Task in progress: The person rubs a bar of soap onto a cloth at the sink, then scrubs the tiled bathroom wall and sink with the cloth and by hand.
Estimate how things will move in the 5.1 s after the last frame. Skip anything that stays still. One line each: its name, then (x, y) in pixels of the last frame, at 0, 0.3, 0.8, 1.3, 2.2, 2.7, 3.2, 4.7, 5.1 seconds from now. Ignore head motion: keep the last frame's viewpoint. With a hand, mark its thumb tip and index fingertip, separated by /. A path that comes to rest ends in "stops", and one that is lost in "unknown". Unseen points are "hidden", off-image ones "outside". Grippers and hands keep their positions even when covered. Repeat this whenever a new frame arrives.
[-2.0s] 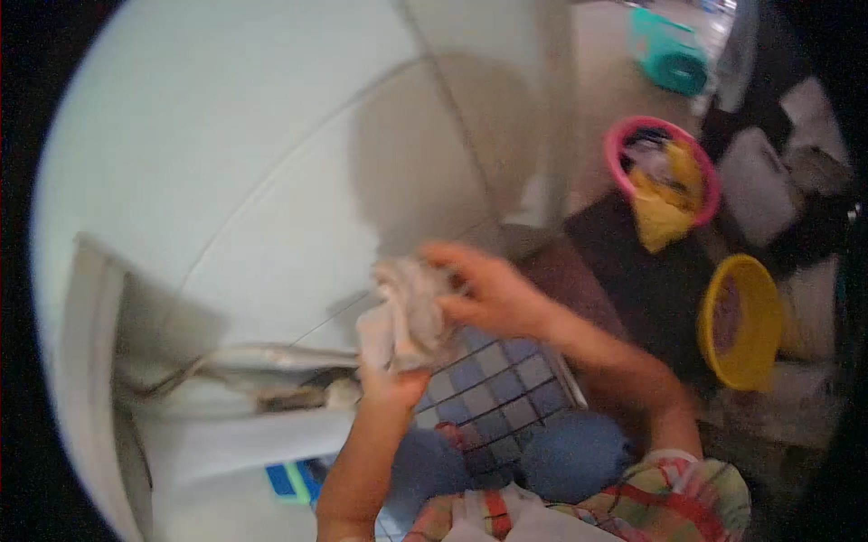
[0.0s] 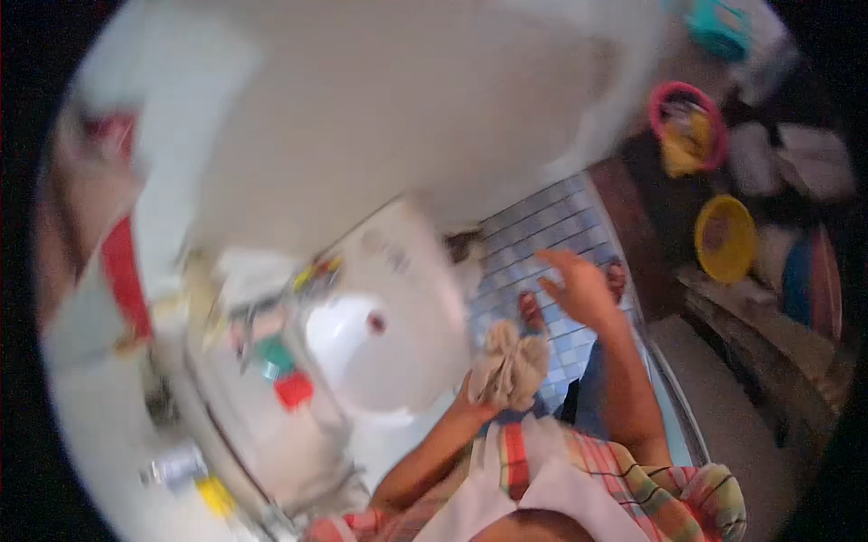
beige cleaning cloth: (509, 366) (395, 401) (315, 387) (304, 369) (358, 381) (307, 385) (268, 395) (277, 355) (279, 367)
pale yellow soap bar: hidden (194, 287) (194, 287) (194, 287) (194, 287) (194, 287) (193, 290) (277, 390) (274, 409)
left hand: (501, 355)/(513, 342) (373, 394)/(386, 377) (304, 390)/(301, 376) (292, 366)/(293, 352) (342, 369)/(349, 360) (290, 380)/(292, 367) (250, 390)/(250, 373) (278, 366)/(277, 345) (278, 367)/(278, 345)
right hand: (548, 279)/(547, 253) (438, 320)/(428, 291) (320, 307)/(306, 276) (335, 287)/(312, 269) (340, 332)/(333, 312) (254, 379)/(245, 358) (200, 308)/(174, 290) (288, 412)/(253, 385) (277, 418)/(245, 397)

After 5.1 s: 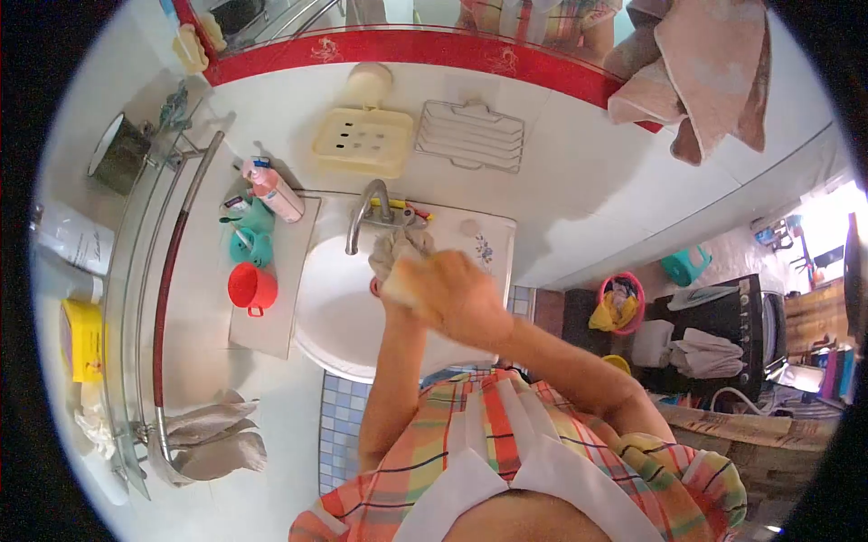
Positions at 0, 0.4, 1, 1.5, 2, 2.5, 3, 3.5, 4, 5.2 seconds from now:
beige cleaning cloth: (396, 252) (394, 264) (422, 284) (398, 277) (407, 259) (414, 284) (418, 290) (393, 279) (404, 274) (589, 294)
pale yellow soap bar: (407, 282) (426, 259) (421, 237) (422, 265) (405, 293) (405, 258) (418, 246) (421, 272) (446, 144) (486, 138)
left hand: (407, 251)/(416, 236) (387, 252)/(410, 234) (402, 249)/(422, 235) (386, 254)/(416, 237) (412, 256)/(425, 245) (400, 257)/(428, 247) (388, 256)/(420, 240) (373, 261)/(406, 244) (370, 254)/(400, 242) (585, 272)/(592, 278)
right hand: (420, 292)/(412, 249) (430, 281)/(424, 235) (428, 271)/(417, 233) (432, 292)/(418, 253) (423, 309)/(406, 275) (421, 290)/(406, 249) (432, 278)/(415, 241) (430, 297)/(417, 260) (459, 173)/(455, 131) (597, 293)/(585, 276)

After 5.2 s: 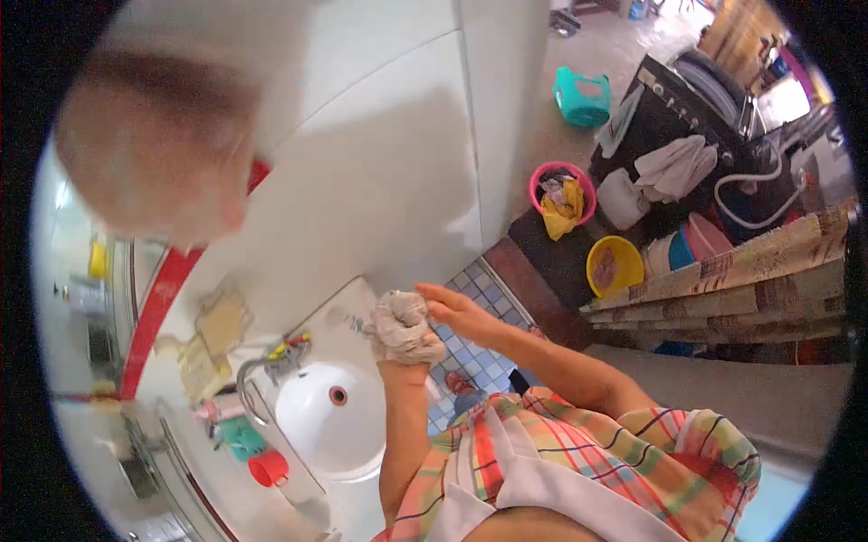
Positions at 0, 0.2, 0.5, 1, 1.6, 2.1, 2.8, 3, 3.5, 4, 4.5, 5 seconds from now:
beige cleaning cloth: (406, 327) (467, 270) (528, 229) (526, 203) (479, 206) (477, 188) (487, 221) (485, 225) (491, 224) (494, 190) (480, 188) (466, 227)
left hand: (383, 314)/(395, 310) (474, 257)/(463, 242) (503, 214)/(493, 209) (476, 244)/(472, 235) (453, 262)/(451, 255) stops
right hand: (425, 306)/(412, 294) (474, 260)/(455, 256) (537, 225)/(530, 218) (530, 202)/(533, 195) (481, 206)/(484, 204) (485, 191)/(486, 191) (489, 219)/(490, 220) (486, 222)/(487, 221) (491, 221)/(492, 220) (498, 193)/(500, 191) (486, 184)/(483, 178) (465, 230)/(461, 225)

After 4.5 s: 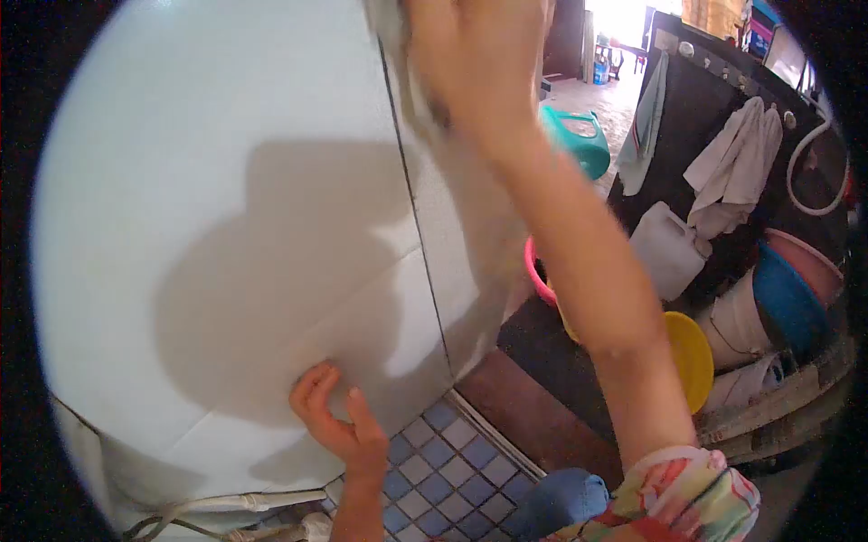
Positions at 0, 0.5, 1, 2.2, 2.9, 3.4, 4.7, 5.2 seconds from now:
beige cleaning cloth: (404, 47) (391, 305) (337, 373) hidden (396, 72) (436, 293) (383, 99) (446, 276)
left hand: (352, 389)/(330, 372) (353, 393)/(332, 376) (294, 415)/(281, 396) (183, 457)/(186, 439) (237, 463)/(222, 443) (396, 381)/(412, 352) (392, 132)/(416, 107) (467, 292)/(461, 274)
right hand: (426, 5)/outside (394, 316)/(375, 297) (361, 349)/(329, 335) (161, 185)/(159, 153) (386, 124)/(399, 75) (430, 323)/(427, 292) (465, 293)/(456, 283) (577, 265)/(574, 248)

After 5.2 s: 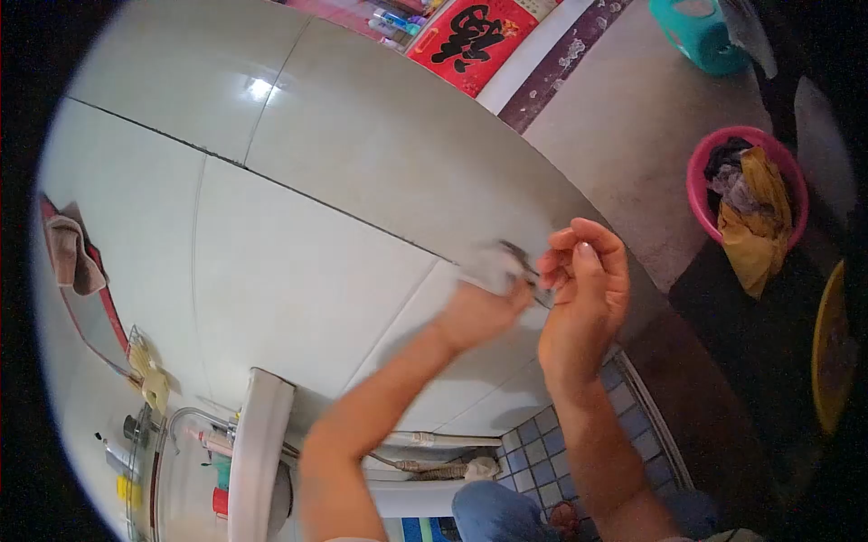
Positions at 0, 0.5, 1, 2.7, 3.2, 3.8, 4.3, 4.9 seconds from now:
beige cleaning cloth: (494, 268) (520, 287) (380, 190) (419, 195) (581, 201) (369, 152) (398, 216) (403, 298)
left hand: (519, 278)/(513, 262) (546, 281)/(540, 270) (410, 199)/(399, 191) (431, 209)/(433, 193) (600, 212)/(591, 203) (397, 147)/(374, 136) (426, 229)/(428, 221) (426, 301)/(418, 298)
right hand: (587, 245)/(580, 223) (585, 221)/(570, 199) (614, 199)/(603, 184) (633, 193)/(627, 178) (701, 177)/(695, 162) (692, 175)/(685, 161) (556, 228)/(548, 220) (510, 260)/(498, 255)

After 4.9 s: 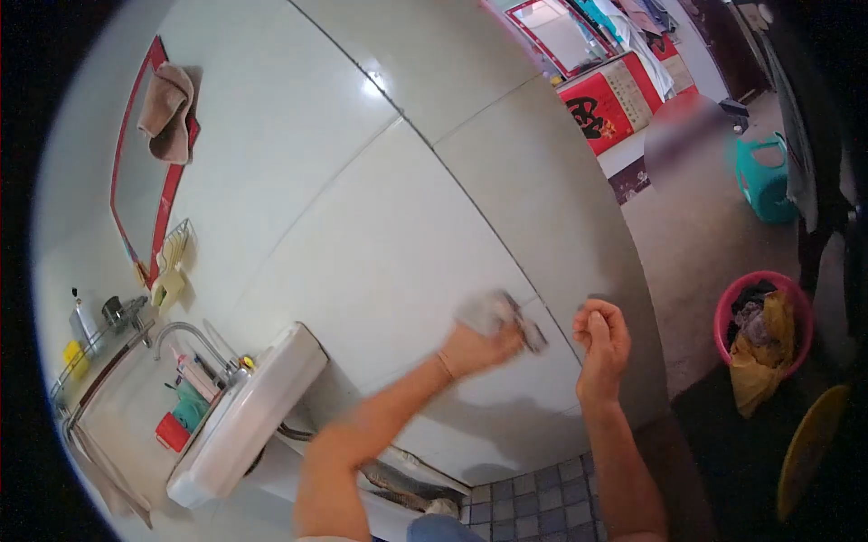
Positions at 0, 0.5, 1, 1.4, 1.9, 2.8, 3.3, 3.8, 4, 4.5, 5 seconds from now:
beige cleaning cloth: (496, 317) (448, 257) (490, 330) (475, 155) (472, 179) (558, 321) (546, 335) (554, 333) (554, 331) (556, 327) (569, 334)
left hand: (517, 326)/(508, 322) (469, 261)/(467, 253) (485, 361)/(495, 334) (489, 220)/(490, 175) (489, 247)/(486, 192) (540, 356)/(561, 315) (528, 358)/(552, 326) (538, 351)/(561, 321) (516, 331)/(521, 290) (538, 348)/(560, 318) (559, 351)/(581, 328)
right hand: (597, 314)/(590, 308) (578, 318)/(572, 309) (516, 368)/(514, 340) (505, 214)/(506, 173) (506, 235)/(504, 194) (566, 349)/(573, 314) (552, 363)/(561, 332) (557, 360)/(566, 332) (529, 332)/(536, 300) (550, 355)/(562, 328) (567, 362)/(580, 333)

